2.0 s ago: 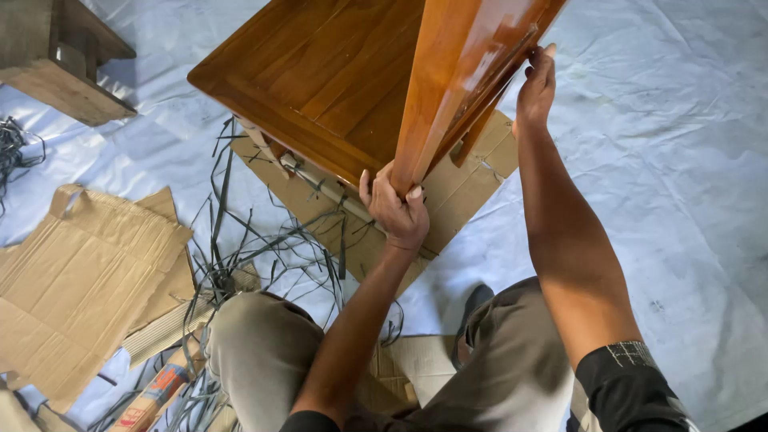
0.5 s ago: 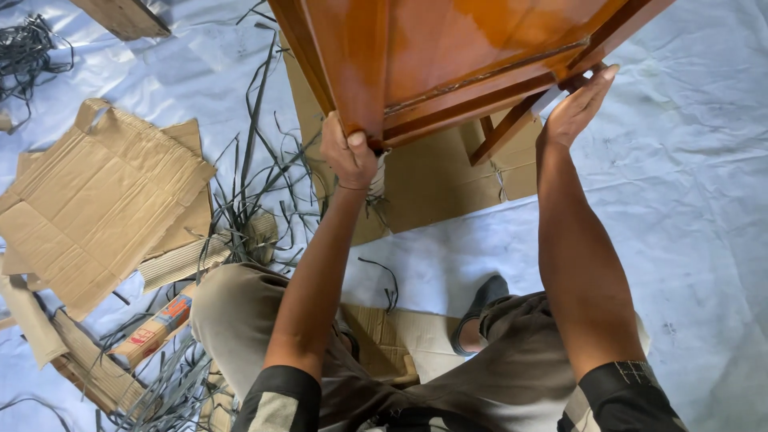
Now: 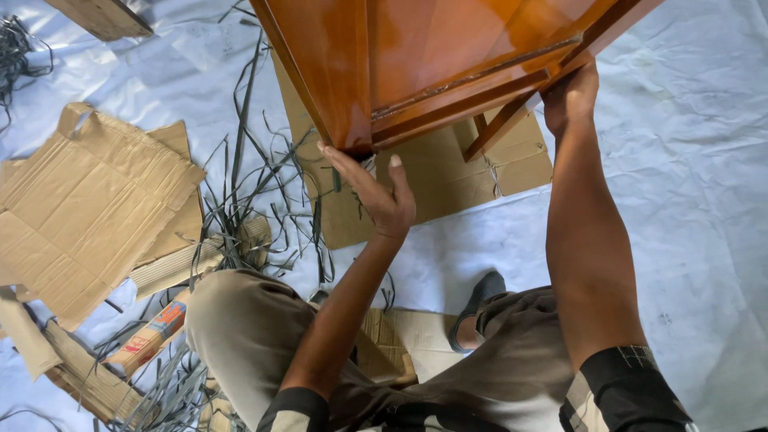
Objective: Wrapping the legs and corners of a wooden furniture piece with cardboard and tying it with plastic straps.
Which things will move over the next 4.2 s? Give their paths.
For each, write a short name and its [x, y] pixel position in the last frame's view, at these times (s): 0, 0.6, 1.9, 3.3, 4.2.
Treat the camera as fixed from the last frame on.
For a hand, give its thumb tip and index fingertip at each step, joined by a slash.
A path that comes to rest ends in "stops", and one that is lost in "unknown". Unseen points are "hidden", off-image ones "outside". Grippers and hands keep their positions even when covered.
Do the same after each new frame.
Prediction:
varnished wooden chair: [426, 66] [430, 59] [411, 65] [408, 60] [477, 78]
left hand: [393, 152]/[329, 145] [362, 119]/[294, 106] [347, 98]/[282, 75] [435, 147]/[375, 123] [423, 145]/[394, 109]
right hand: [591, 51]/[570, 50] [581, 82]/[560, 92] [545, 146]/[521, 165] [537, 108]/[511, 115] [537, 178]/[535, 179]

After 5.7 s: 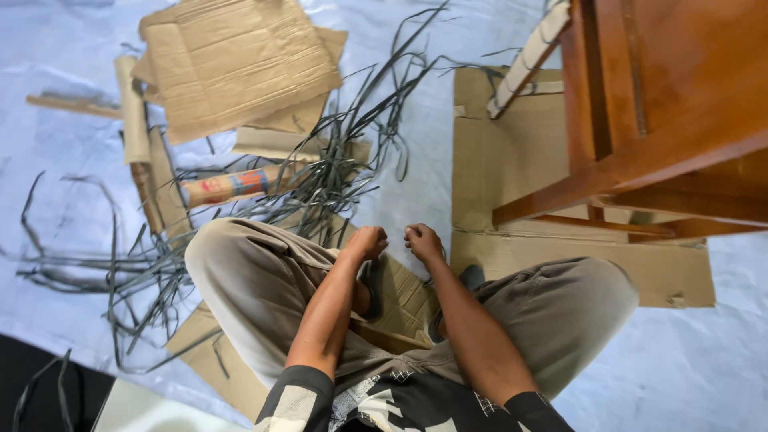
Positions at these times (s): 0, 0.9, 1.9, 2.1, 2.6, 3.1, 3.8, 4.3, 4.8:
short dark plastic strap: hidden hidden hidden hidden [341, 153] [343, 147] [386, 156] [409, 186] [410, 224]
left hand: [385, 243]/[385, 239] [340, 220]/[340, 218] [338, 191]/[335, 186] [343, 173]/[339, 164] [344, 164]/[337, 153] [343, 151]/[338, 150] [391, 144]/[386, 149] [398, 165]/[397, 171] [374, 187]/[372, 184]
right hand: [407, 231]/[407, 229] [375, 225]/[377, 223] [386, 224]/[389, 224] [390, 224]/[393, 224] [396, 223]/[398, 224] [395, 214]/[397, 214] [415, 161]/[409, 154] [419, 198]/[422, 205] [413, 231]/[413, 236]

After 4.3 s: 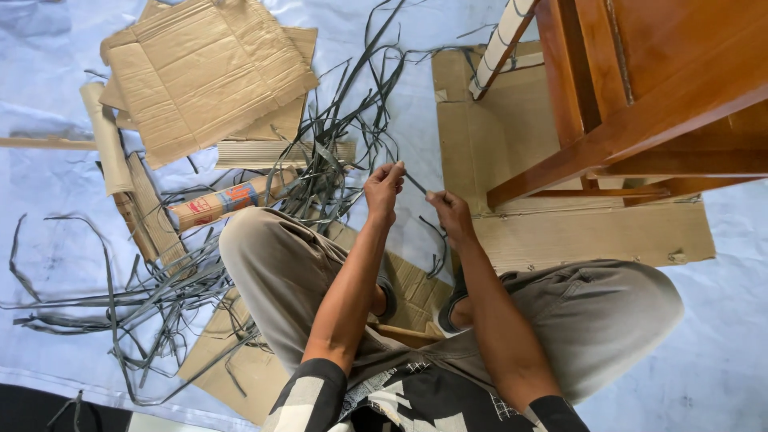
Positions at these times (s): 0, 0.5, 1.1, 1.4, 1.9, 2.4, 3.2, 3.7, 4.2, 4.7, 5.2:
corrugated cardboard strip: [278, 154] [278, 154] [278, 154] [278, 154] [270, 166] [233, 124] [374, 182] [405, 201] [454, 199] [507, 195] [511, 180]
short dark plastic strap: [415, 184] [417, 219] [383, 219] [388, 217] [393, 212] [393, 211] [417, 213] [435, 215] [471, 224] [527, 212] [535, 201]
left hand: [401, 163]/[400, 169] [378, 188]/[375, 186] [330, 175]/[327, 173] [276, 147]/[268, 143] [269, 166]/[274, 171] [256, 143]/[249, 139] [364, 178]/[370, 182] [389, 187]/[373, 179] [443, 196]/[445, 188] [501, 189]/[503, 183] [501, 179]/[497, 174]
right hand: [427, 194]/[430, 201] [420, 226]/[421, 231] [393, 231]/[386, 227] [397, 231]/[390, 229] [398, 228]/[391, 227] [399, 227]/[391, 224] [424, 184]/[409, 194] [422, 221]/[424, 205] [464, 224]/[464, 216] [515, 205]/[527, 199] [521, 191]/[538, 186]

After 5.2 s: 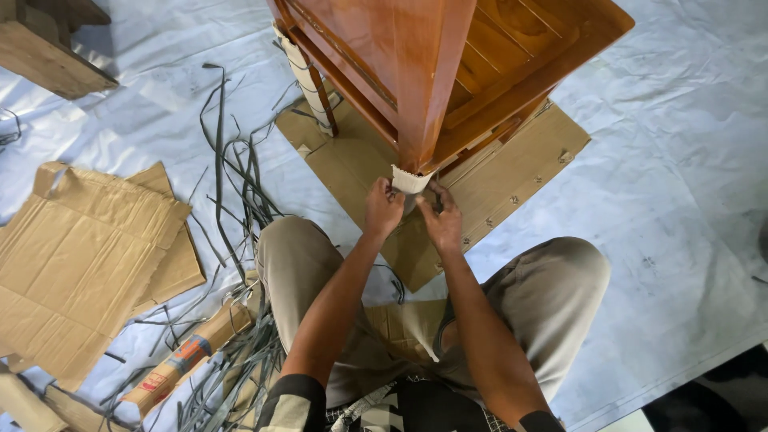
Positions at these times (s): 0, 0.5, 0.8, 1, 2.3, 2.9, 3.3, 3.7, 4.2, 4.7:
short dark plastic strap: [436, 199] [433, 191] [434, 189] [434, 193] [380, 173] [385, 179] [404, 185] [408, 186] stops
left hand: [399, 195]/[393, 192] [419, 197]/[389, 153] [424, 186]/[397, 152] [425, 192]/[406, 157] [413, 198]/[397, 153] [390, 174]/[390, 173] [390, 180]/[390, 182] [400, 185]/[397, 184] [406, 188]/[403, 188] [412, 186]/[406, 188]
right hand: [419, 199]/[430, 184] [422, 194]/[431, 176] [431, 187]/[430, 174] [444, 182]/[446, 167] [393, 188]/[407, 163] [396, 184]/[410, 162] [412, 192]/[425, 176] [423, 183]/[425, 176] stops

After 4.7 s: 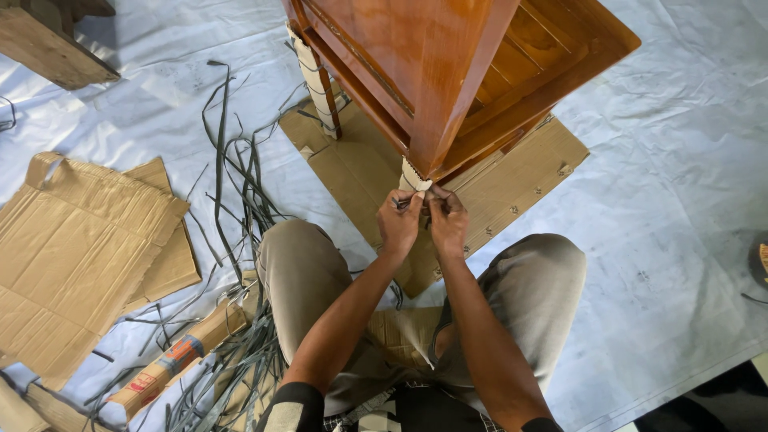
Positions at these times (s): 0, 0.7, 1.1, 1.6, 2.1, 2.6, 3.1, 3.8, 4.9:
left hand: [422, 195]/[415, 196] [421, 198]/[419, 200] [424, 204]/[420, 205] [426, 218]/[424, 211] [413, 222]/[416, 207] [415, 221]/[417, 208] [408, 218]/[418, 211] [401, 186]/[404, 188] [413, 214]/[415, 202]
right hand: [432, 197]/[433, 189] [421, 216]/[417, 211] [422, 226]/[418, 220] [415, 202]/[420, 199] [422, 205]/[420, 201] stops

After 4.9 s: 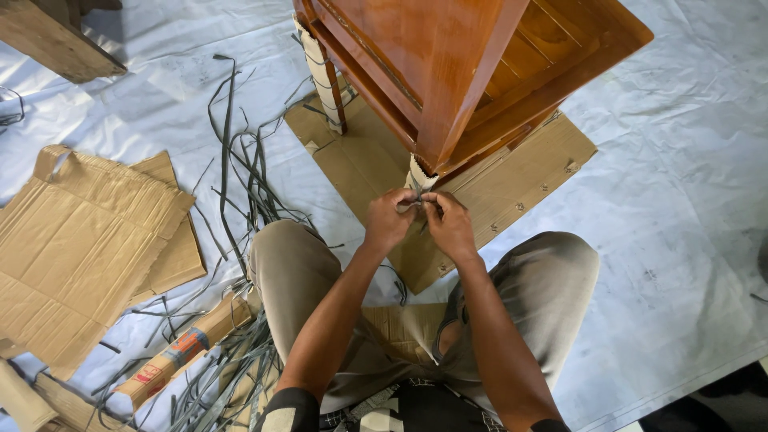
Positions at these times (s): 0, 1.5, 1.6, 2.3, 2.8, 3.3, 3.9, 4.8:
left hand: [417, 209]/[419, 198] [414, 213]/[415, 210] [407, 206]/[409, 203] [402, 189]/[409, 185] [414, 203]/[415, 194] [429, 200]/[426, 193] [420, 211]/[427, 203] [412, 190]/[411, 190]
right hand: [426, 206]/[421, 199] [447, 202]/[447, 197] [445, 202]/[448, 200] [439, 211]/[439, 208] [436, 209]/[427, 195] [424, 212]/[425, 210] [424, 191]/[429, 190] [418, 193]/[418, 188]

